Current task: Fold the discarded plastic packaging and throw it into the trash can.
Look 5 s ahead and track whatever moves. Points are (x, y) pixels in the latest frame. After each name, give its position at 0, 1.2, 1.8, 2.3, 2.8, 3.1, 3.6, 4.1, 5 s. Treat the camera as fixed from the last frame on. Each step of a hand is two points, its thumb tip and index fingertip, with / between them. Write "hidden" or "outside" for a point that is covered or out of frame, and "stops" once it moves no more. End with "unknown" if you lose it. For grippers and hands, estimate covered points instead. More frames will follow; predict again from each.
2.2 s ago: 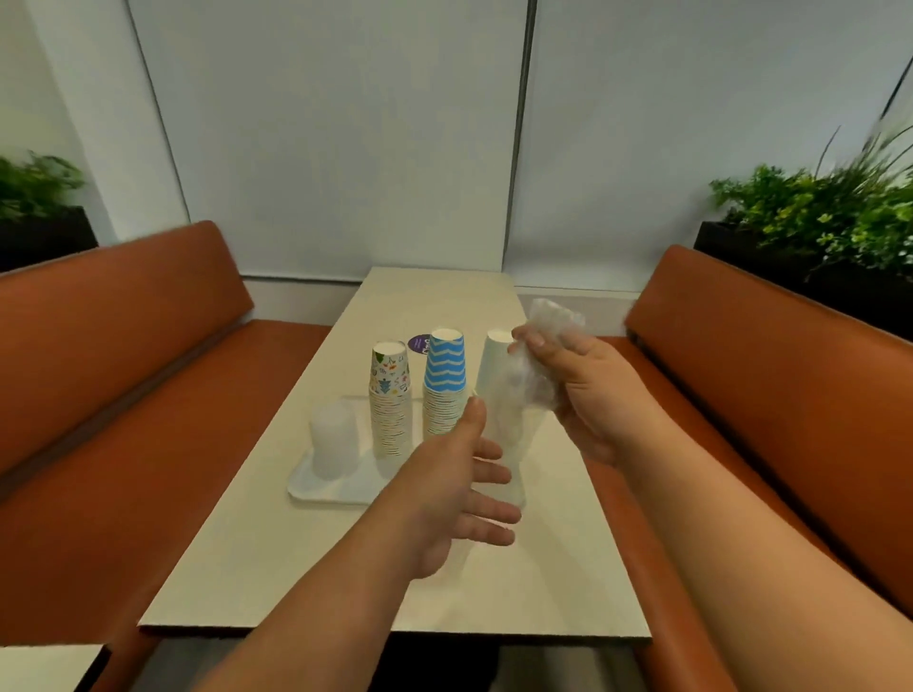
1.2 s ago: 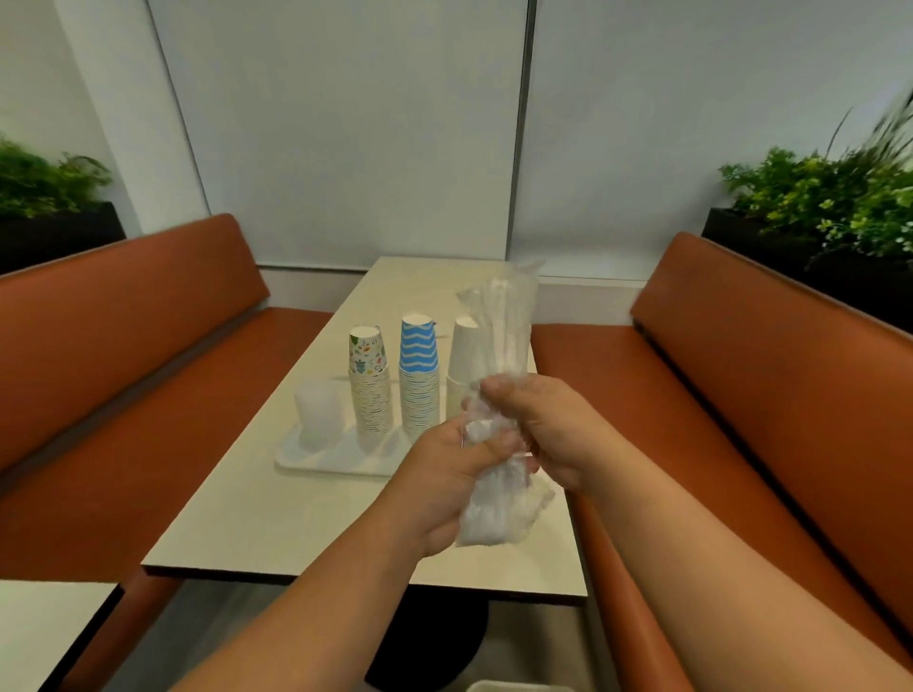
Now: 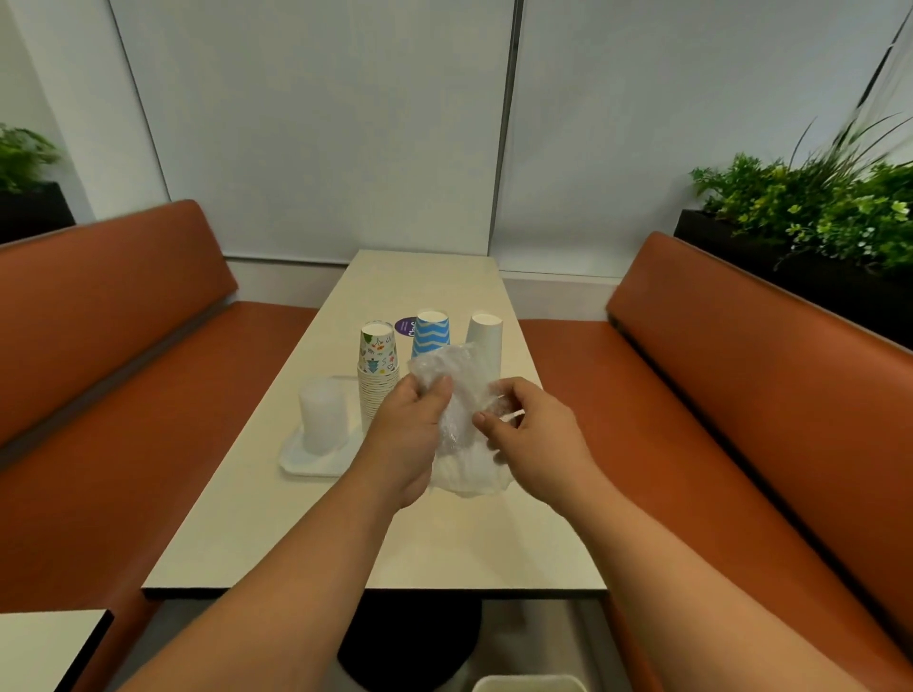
clear plastic wrapper: (462, 421) (451, 446) (483, 441) (586, 515) outside outside outside hidden hidden
left hand: (446, 379)/(461, 363) (448, 412)/(446, 415) (490, 427)/(499, 438) (578, 517)/(568, 516) outside outside outside outside outside
right hand: (475, 417)/(482, 394) (512, 432)/(493, 449) (494, 430)/(465, 436) (589, 504)/(577, 499) (632, 676)/(631, 682) outside outside outside/(583, 691) outside

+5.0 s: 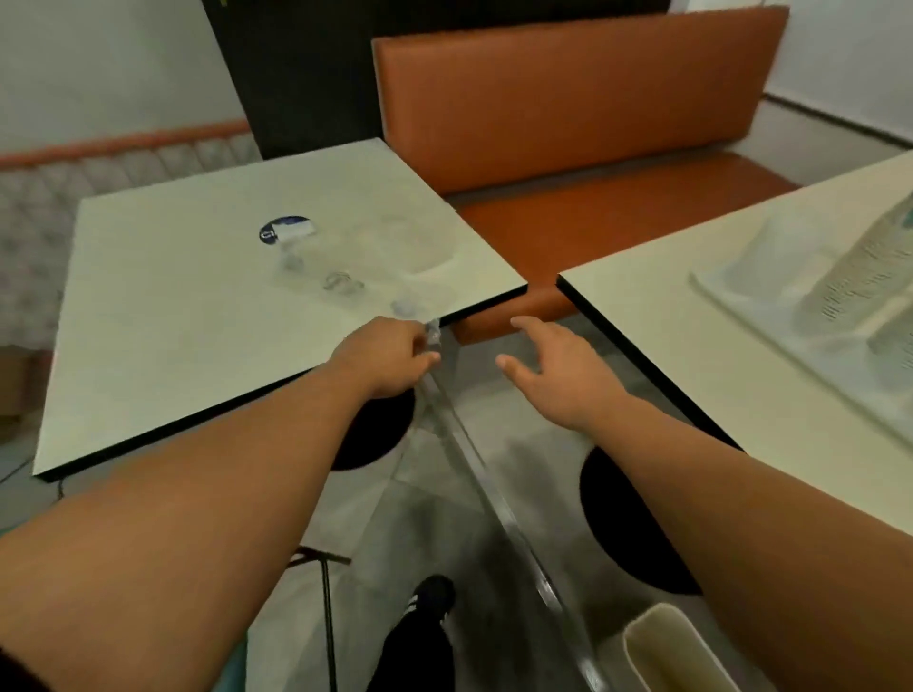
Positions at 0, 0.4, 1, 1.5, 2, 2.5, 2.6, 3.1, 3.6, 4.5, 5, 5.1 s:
clear plastic cup sleeve with purple print: (345, 285) (345, 285) (344, 286) (331, 242) (402, 189) (777, 258) (816, 304) (749, 420) (760, 404) (773, 409) (771, 409) (781, 402)
left hand: (437, 354)/(420, 351) (354, 305)/(346, 299) (345, 282)/(346, 288) (323, 230)/(329, 234) (408, 154)/(414, 165) (713, 222)/(719, 228) (766, 258)/(768, 266) (621, 346)/(642, 343) (695, 327)/(687, 329) (769, 435)/(793, 399) (689, 333)/(688, 336) (707, 314)/(699, 322)
right hand: (500, 354)/(513, 315) (417, 302)/(430, 284) (412, 278)/(423, 270) (355, 256)/(371, 227) (476, 180)/(480, 191) outside outside (881, 577)/(887, 560) outside (842, 480)/(850, 454) (889, 514)/(882, 517) outside

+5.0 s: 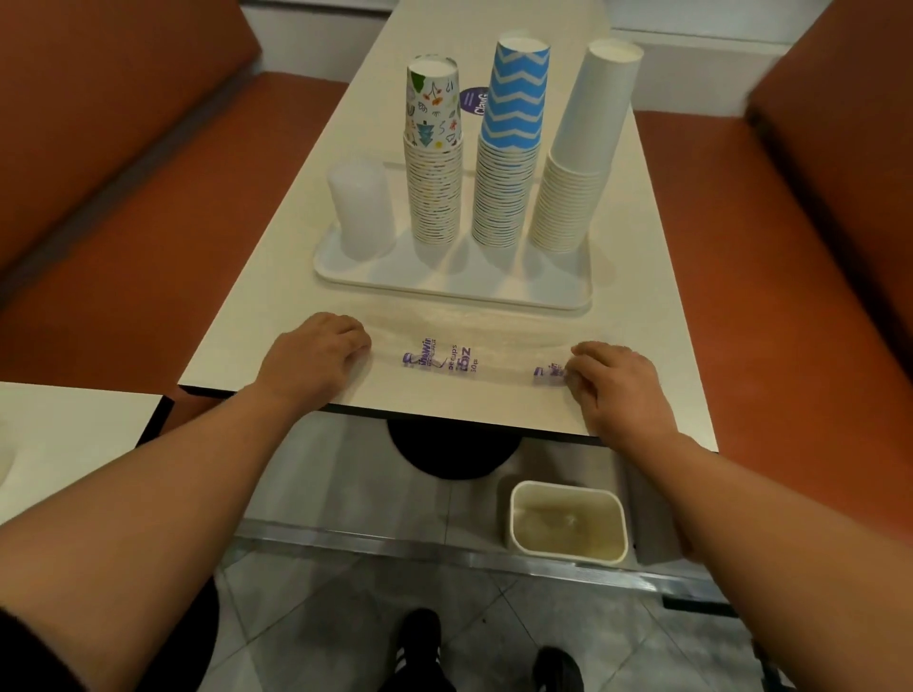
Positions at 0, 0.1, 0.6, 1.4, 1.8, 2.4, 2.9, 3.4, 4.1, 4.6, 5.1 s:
clear plastic cup sleeve with purple print: (464, 357) (465, 348) (467, 355) (475, 353) (459, 352) (467, 460) (477, 448) (581, 438) (812, 521) (727, 438) (737, 476)
left hand: (359, 345)/(361, 342) (357, 319)/(359, 324) (382, 333)/(349, 345) (470, 353)/(463, 314) (348, 332)/(337, 302) (505, 418)/(481, 422) (546, 398)/(538, 406) (646, 370)/(652, 368) (868, 384)/(853, 364) (777, 332)/(774, 283) (691, 274)/(774, 220)
right hand: (573, 378)/(571, 379) (583, 356)/(579, 360) (551, 352)/(553, 341) (540, 362)/(548, 325) (533, 364)/(564, 326) (547, 435)/(532, 378) (559, 384)/(542, 328) (622, 289)/(607, 285) (868, 381)/(804, 265) (762, 297)/(680, 332) (779, 279)/(668, 292)

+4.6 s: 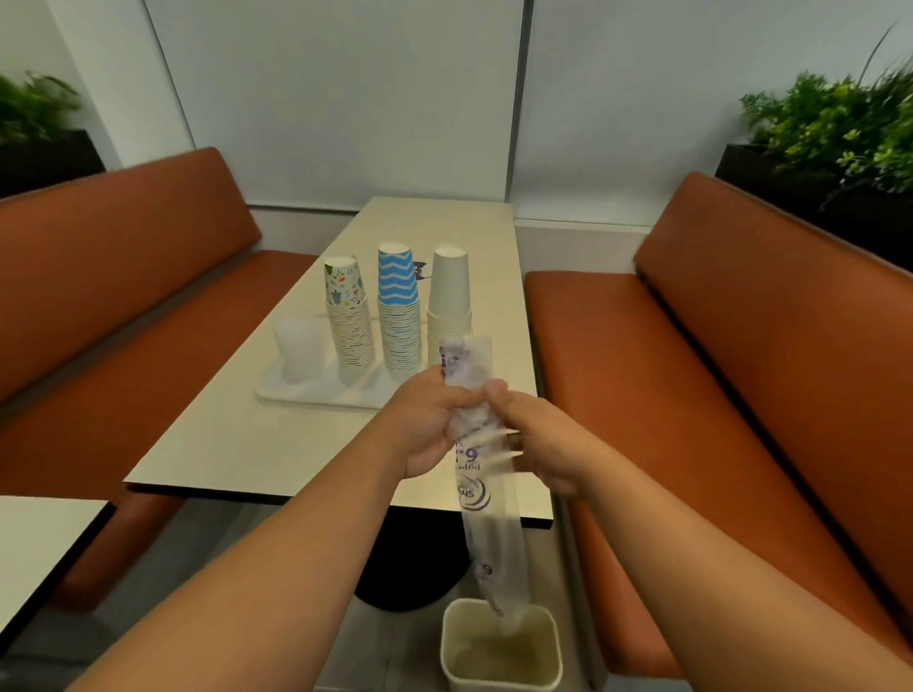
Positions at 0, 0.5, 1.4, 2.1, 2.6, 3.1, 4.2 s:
clear plastic cup sleeve with purple print: (482, 478) (479, 500) (488, 457) (487, 470) (487, 416) (460, 401) (403, 374)
left hand: (492, 404)/(499, 378) (441, 373)/(478, 342) (449, 358)/(448, 340) (459, 390)/(474, 394) (435, 384)/(460, 368) (451, 374)/(461, 361) (401, 335)/(410, 332)
right hand: (478, 384)/(460, 412) (474, 372)/(427, 383) (460, 374)/(443, 404) (462, 388)/(436, 390) (504, 353)/(449, 383) (460, 391)/(469, 360) (409, 319)/(402, 337)

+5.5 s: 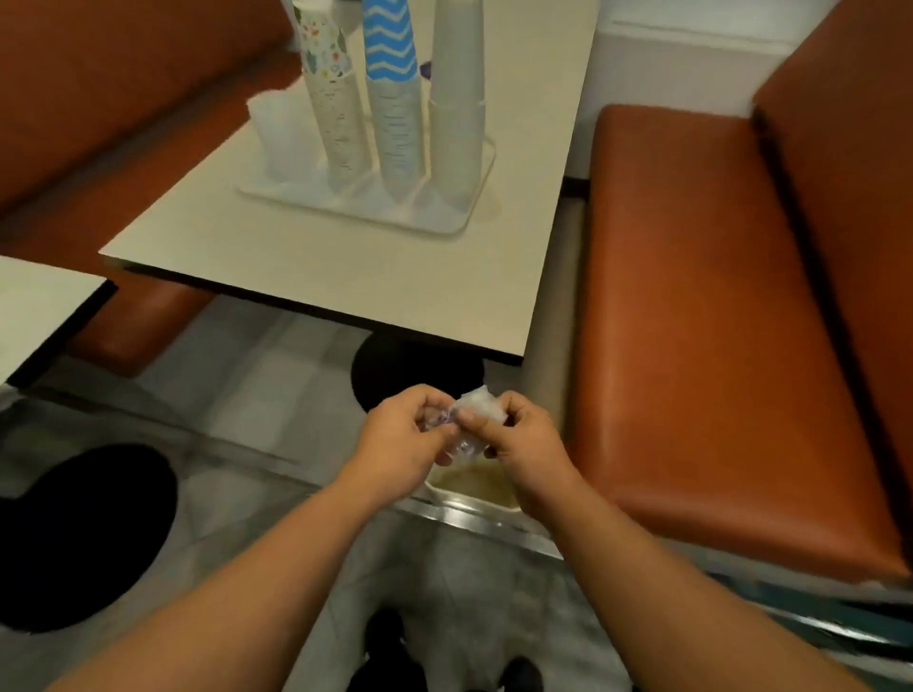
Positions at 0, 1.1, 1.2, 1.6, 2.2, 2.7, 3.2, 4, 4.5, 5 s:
clear plastic cup sleeve with purple print: (471, 419) (460, 473) (457, 484) hidden hidden hidden hidden hidden hidden (437, 468)
plain clear plastic cup sleeve: hidden hidden hidden hidden outside outside outside outside outside (317, 156)
left hand: (458, 427)/(458, 414) (454, 462)/(443, 455) (453, 467)/(446, 459) (448, 478)/(440, 481) (100, 436)/(87, 462) outside outside outside outside (242, 124)/(263, 118)
right hand: (459, 418)/(481, 422) (533, 487)/(532, 481) (532, 487)/(532, 482) (497, 477)/(504, 467) (175, 392)/(187, 399) outside outside outside outside (390, 130)/(382, 129)

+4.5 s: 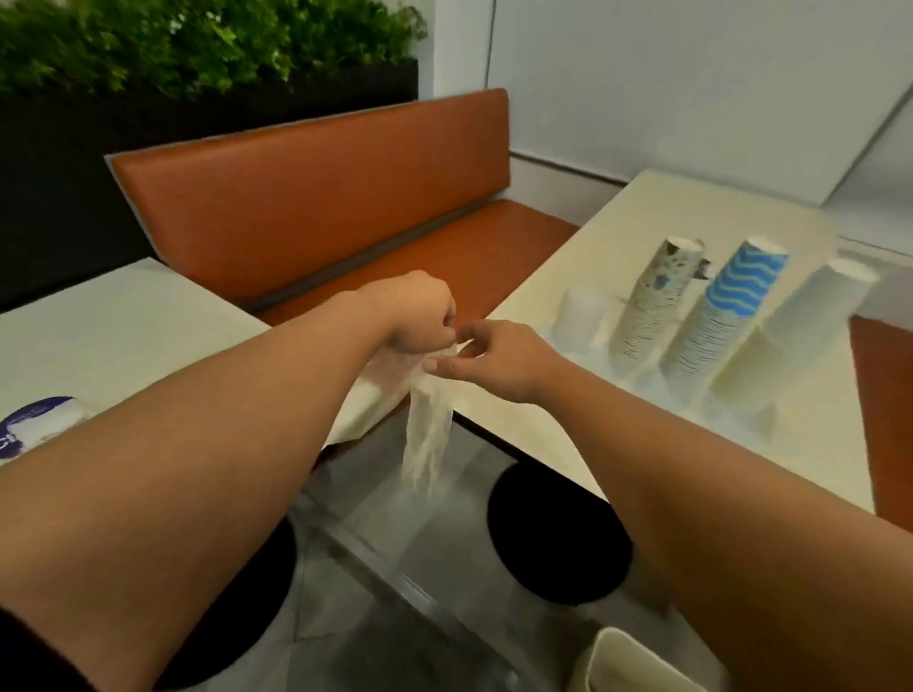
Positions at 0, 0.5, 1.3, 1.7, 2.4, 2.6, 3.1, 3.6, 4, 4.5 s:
plain clear plastic cup sleeve: (425, 399) (710, 397) (650, 464) (649, 469) (636, 460) (649, 461) (643, 462) (650, 468) (653, 470) (646, 466)
left hand: (452, 333)/(445, 344) (643, 351)/(652, 345) (565, 402)/(568, 407) (578, 391)/(571, 397) (565, 394)/(558, 384) (675, 472)/(674, 449) (589, 451)/(587, 411) (573, 444)/(578, 449) (597, 413)/(593, 418) (610, 425)/(590, 416)
right hand: (423, 360)/(450, 344) (801, 397)/(777, 385) (755, 506)/(759, 528) (762, 505)/(777, 529) (706, 504)/(726, 473) (705, 504)/(724, 474) (706, 506)/(727, 475) (725, 535)/(725, 528) (732, 495)/(728, 501) (701, 485)/(702, 479)

